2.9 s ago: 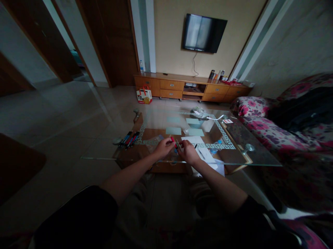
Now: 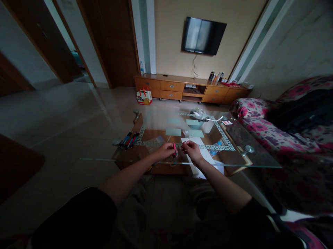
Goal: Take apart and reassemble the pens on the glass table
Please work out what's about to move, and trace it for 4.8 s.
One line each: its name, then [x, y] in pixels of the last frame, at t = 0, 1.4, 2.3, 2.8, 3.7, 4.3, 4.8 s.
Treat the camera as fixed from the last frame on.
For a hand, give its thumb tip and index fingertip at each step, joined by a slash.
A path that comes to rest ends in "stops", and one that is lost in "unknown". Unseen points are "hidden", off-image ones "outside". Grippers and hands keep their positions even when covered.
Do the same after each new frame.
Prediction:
small white tissue piece: hidden hidden hidden hidden [194, 141] [188, 144] [186, 145]
left hand: [178, 150]/[177, 151] [182, 155]/[180, 157] [182, 155]/[180, 156] [180, 158]/[180, 145] [179, 152]/[178, 139] stops
right hand: [183, 145]/[184, 145] [184, 141]/[183, 144] [181, 143]/[182, 145] [180, 145]/[179, 147] [190, 140]/[189, 138] [186, 149]/[185, 145] [186, 150]/[185, 149]

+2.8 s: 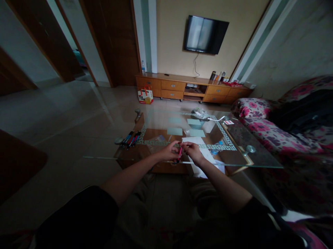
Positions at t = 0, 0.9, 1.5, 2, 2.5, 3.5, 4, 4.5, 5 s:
pink pen: [180, 151] [177, 147] [175, 146] [175, 146] stops
small white tissue piece: hidden [195, 141] [189, 144] [188, 145] [187, 144] [184, 139] stops
left hand: [182, 157]/[181, 144] [181, 151]/[179, 139] [178, 149]/[177, 137] [179, 150]/[178, 138] [179, 150]/[177, 138] [180, 150]/[179, 137] [179, 150]/[179, 138] [177, 154]/[181, 141] [176, 155]/[182, 143]
right hand: [182, 144]/[180, 146] [192, 140]/[191, 138] [188, 148]/[187, 145] [187, 149]/[186, 149] [186, 147]/[185, 146] [182, 147]/[181, 145] [182, 147]/[182, 146] [188, 140]/[187, 138] [188, 139]/[187, 138]

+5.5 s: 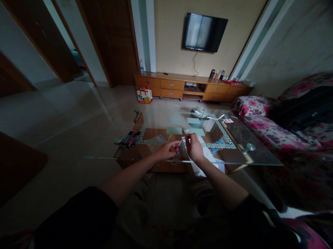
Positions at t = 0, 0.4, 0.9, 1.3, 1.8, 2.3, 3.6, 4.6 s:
small white tissue piece: [185, 138] [184, 139] [184, 139] [185, 138] [186, 140] [186, 141] [199, 140] hidden
right hand: [187, 139]/[186, 137] [187, 139]/[185, 138] [186, 140]/[184, 138] [186, 141]/[184, 137] [185, 142]/[184, 138] [185, 143]/[183, 138] [197, 138]/[195, 137] [197, 146]/[195, 142]

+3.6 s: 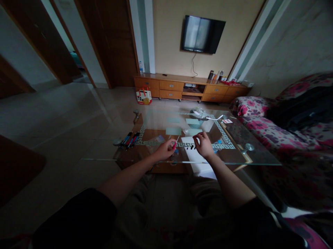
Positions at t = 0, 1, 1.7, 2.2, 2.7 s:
black pen barrel piece: [195, 147] [195, 146] [190, 141] [188, 140] [186, 141]
right hand: [196, 139]/[194, 138] [196, 146]/[194, 143] [194, 138]/[193, 139] [193, 137]/[192, 138] [191, 138]/[190, 139]

